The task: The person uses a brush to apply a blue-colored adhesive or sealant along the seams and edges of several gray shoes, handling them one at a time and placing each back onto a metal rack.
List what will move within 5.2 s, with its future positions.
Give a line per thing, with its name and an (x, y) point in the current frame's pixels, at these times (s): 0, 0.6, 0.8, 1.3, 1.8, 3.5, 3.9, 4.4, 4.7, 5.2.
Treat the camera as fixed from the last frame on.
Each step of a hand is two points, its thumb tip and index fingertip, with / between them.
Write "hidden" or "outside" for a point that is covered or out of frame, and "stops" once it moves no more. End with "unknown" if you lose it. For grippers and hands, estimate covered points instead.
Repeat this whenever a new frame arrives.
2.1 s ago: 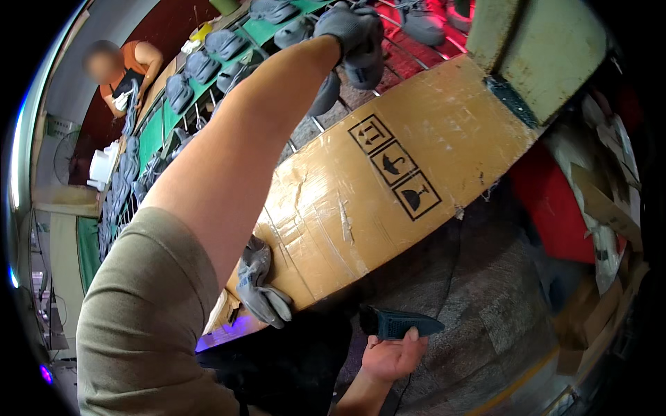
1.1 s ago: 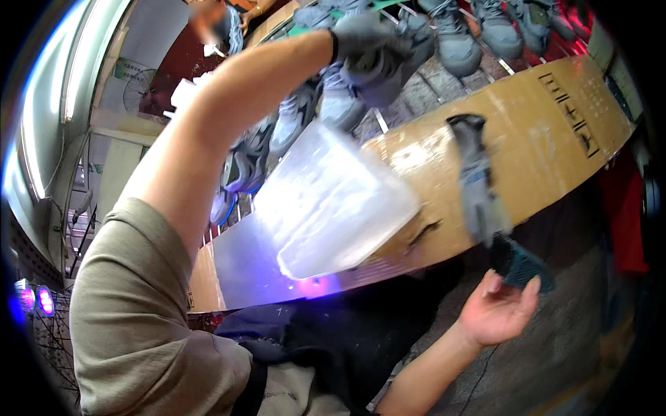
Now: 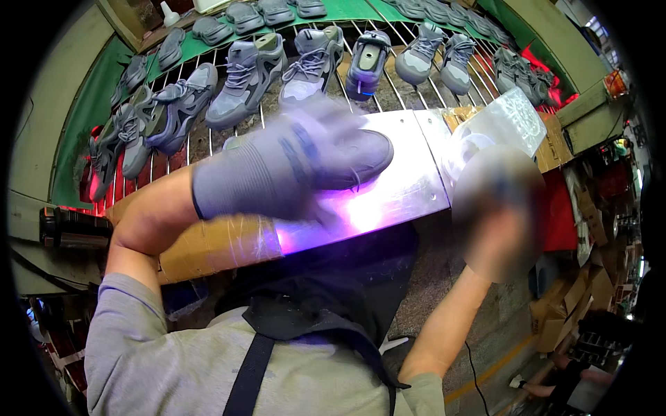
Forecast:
blue-handled brush: (504, 189) (494, 154) (481, 148) (500, 155) (447, 186) (391, 184) (381, 202) (412, 182) (387, 212) (369, 226)
gray shoe: (317, 158) (310, 131) (353, 59) (309, 163) (303, 171) (291, 175) (282, 183) (283, 193) (280, 192) (272, 187)
left hand: (334, 210)/(374, 149) (328, 154)/(346, 99) (372, 138)/(408, 39) (289, 213)/(296, 148) (276, 203)/(279, 172) (258, 206)/(265, 181) (244, 213)/(248, 176) (230, 209)/(244, 169) (231, 204)/(247, 167) (242, 210)/(252, 177)
right hand: (517, 197)/(509, 193) (489, 148)/(493, 148) (477, 152)/(482, 148) (499, 155)/(498, 156) (457, 192)/(449, 186) (398, 192)/(405, 184) (388, 210)/(393, 203) (413, 189)/(413, 182) (381, 222)/(389, 210) (370, 234)/(372, 223)

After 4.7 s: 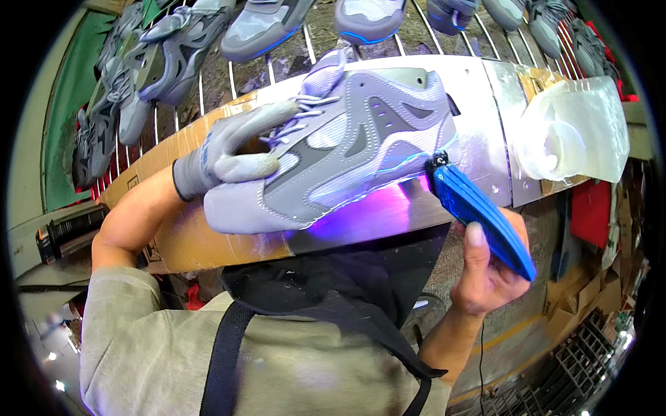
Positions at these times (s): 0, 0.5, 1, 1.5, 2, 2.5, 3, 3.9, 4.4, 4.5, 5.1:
blue-handled brush: (479, 213) (451, 222) (453, 195) (427, 223) (432, 246) (538, 215) (589, 182) (538, 264) (498, 382) (475, 413) outside
gray shoe: (333, 151) (327, 147) (341, 126) (343, 134) (342, 148) (349, 156) (348, 172) (387, 233) (402, 232) (413, 234) (515, 258)
left hand: (264, 166)/(286, 112) (279, 175)/(295, 132) (305, 168)/(324, 130) (308, 180)/(327, 126) (300, 171)/(325, 145) (310, 205)/(327, 147) (336, 235)/(363, 129) (368, 281)/(470, 220) (379, 277)/(489, 216) (381, 272)/(492, 220) (431, 275)/(514, 204)
right hand: (469, 224)/(481, 211) (451, 235)/(454, 218) (458, 200)/(456, 193) (425, 236)/(430, 220) (416, 261)/(430, 244) (532, 222)/(536, 214) (583, 180)/(580, 178) (536, 300)/(541, 267) outside/(519, 373) outside/(498, 405) unknown

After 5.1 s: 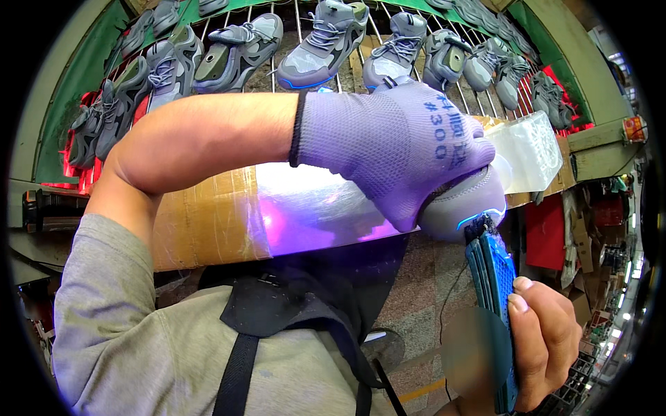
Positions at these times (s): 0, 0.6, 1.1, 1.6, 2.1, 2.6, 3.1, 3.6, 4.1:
blue-handled brush: (493, 307) (531, 222) (500, 184) (498, 207) (481, 222) (462, 238) (453, 248) (443, 244) (399, 262)
gray shoe: (461, 187) (431, 109) (369, 96) (351, 174) (346, 188) (342, 191) (332, 186) (330, 196) (323, 193)
left hand: (421, 207)/(455, 162) (412, 138)/(462, 97) (317, 65)/(351, 49) (326, 149)/(360, 126) (292, 172)/(345, 142) (289, 178)/(346, 146) (313, 173)/(361, 141) (314, 170)/(354, 145) (319, 174)/(359, 150)
right hand: (489, 331)/(517, 297) (528, 222)/(531, 219) (498, 183)/(499, 185) (510, 215)/(503, 209) (487, 230)/(486, 212) (457, 256)/(470, 238) (445, 261)/(459, 244) (427, 249)/(444, 239) (391, 263)/(406, 249)

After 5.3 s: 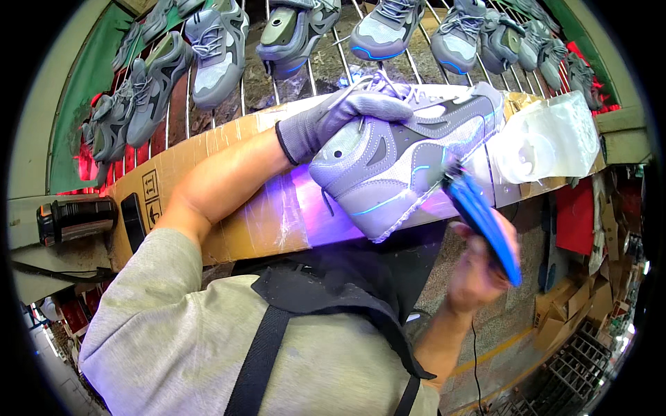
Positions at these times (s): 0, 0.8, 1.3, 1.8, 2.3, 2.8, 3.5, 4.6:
blue-handled brush: (482, 220) (487, 262) (501, 254) (522, 283) (527, 281) (521, 265) (538, 182) (558, 271)
gray shoe: (404, 156) (417, 164) (424, 153) (459, 136) (490, 114) (497, 107) (396, 165) (586, 87)
left hand: (406, 113)/(428, 112) (412, 117)/(437, 117) (424, 103)/(452, 101) (477, 61)/(489, 77) (480, 55)/(493, 65) (473, 40)/(490, 58) (365, 185)/(380, 151) (601, 84)/(592, 78)
right hand: (477, 238)/(490, 218) (479, 264)/(498, 247) (487, 273)/(510, 247) (516, 288)/(540, 268) (533, 280)/(549, 264) (531, 265)/(536, 259) (523, 192)/(523, 183) (558, 277)/(556, 278)

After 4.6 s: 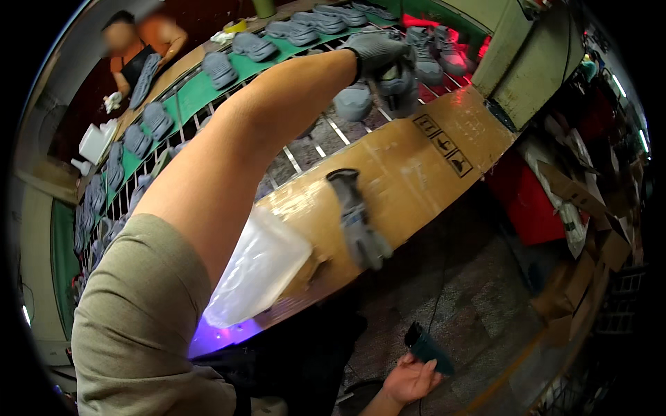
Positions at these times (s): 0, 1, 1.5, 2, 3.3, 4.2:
blue-handled brush: (429, 349) (396, 295) (311, 356) (211, 349) (253, 329) (191, 331)
gray shoe: hidden (256, 137) (135, 247) (108, 324) (158, 324) (176, 319)
left hand: (411, 54)/(402, 57) (275, 120)/(268, 117) (125, 154)/(138, 134) (107, 310)/(97, 287) (150, 334)/(143, 328) (147, 333)/(144, 313)
right hand: (425, 359)/(428, 358) (417, 314)/(402, 300) (322, 381)/(311, 355) (209, 352)/(214, 349) (259, 344)/(258, 334) (191, 340)/(195, 331)

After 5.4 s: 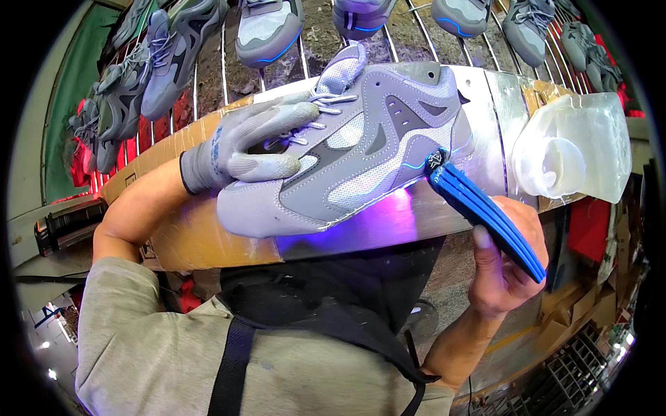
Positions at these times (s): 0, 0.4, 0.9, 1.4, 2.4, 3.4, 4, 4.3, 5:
blue-handled brush: (486, 213) (450, 230) (441, 236) (435, 256) (339, 316) (551, 221) (521, 279) (484, 345) outside
gray shoe: (349, 151) (347, 152) (335, 157) (328, 158) (320, 161) (331, 183) (338, 221) (345, 231) (491, 279)
left hand: (289, 166)/(308, 155) (286, 165)/(315, 144) (286, 170)/(314, 162) (286, 175)/(309, 158) (282, 177)/(305, 161) (317, 238)/(342, 158) (329, 278)/(375, 207) (326, 257)/(387, 217) (415, 276)/(489, 240)
right hand: (472, 227)/(492, 205) (439, 254)/(453, 237) (432, 256)/(456, 237) (432, 291)/(440, 262) (335, 319)/(348, 308) (557, 241)/(553, 229) (512, 312)/(532, 283) (475, 378)/(497, 345) outside

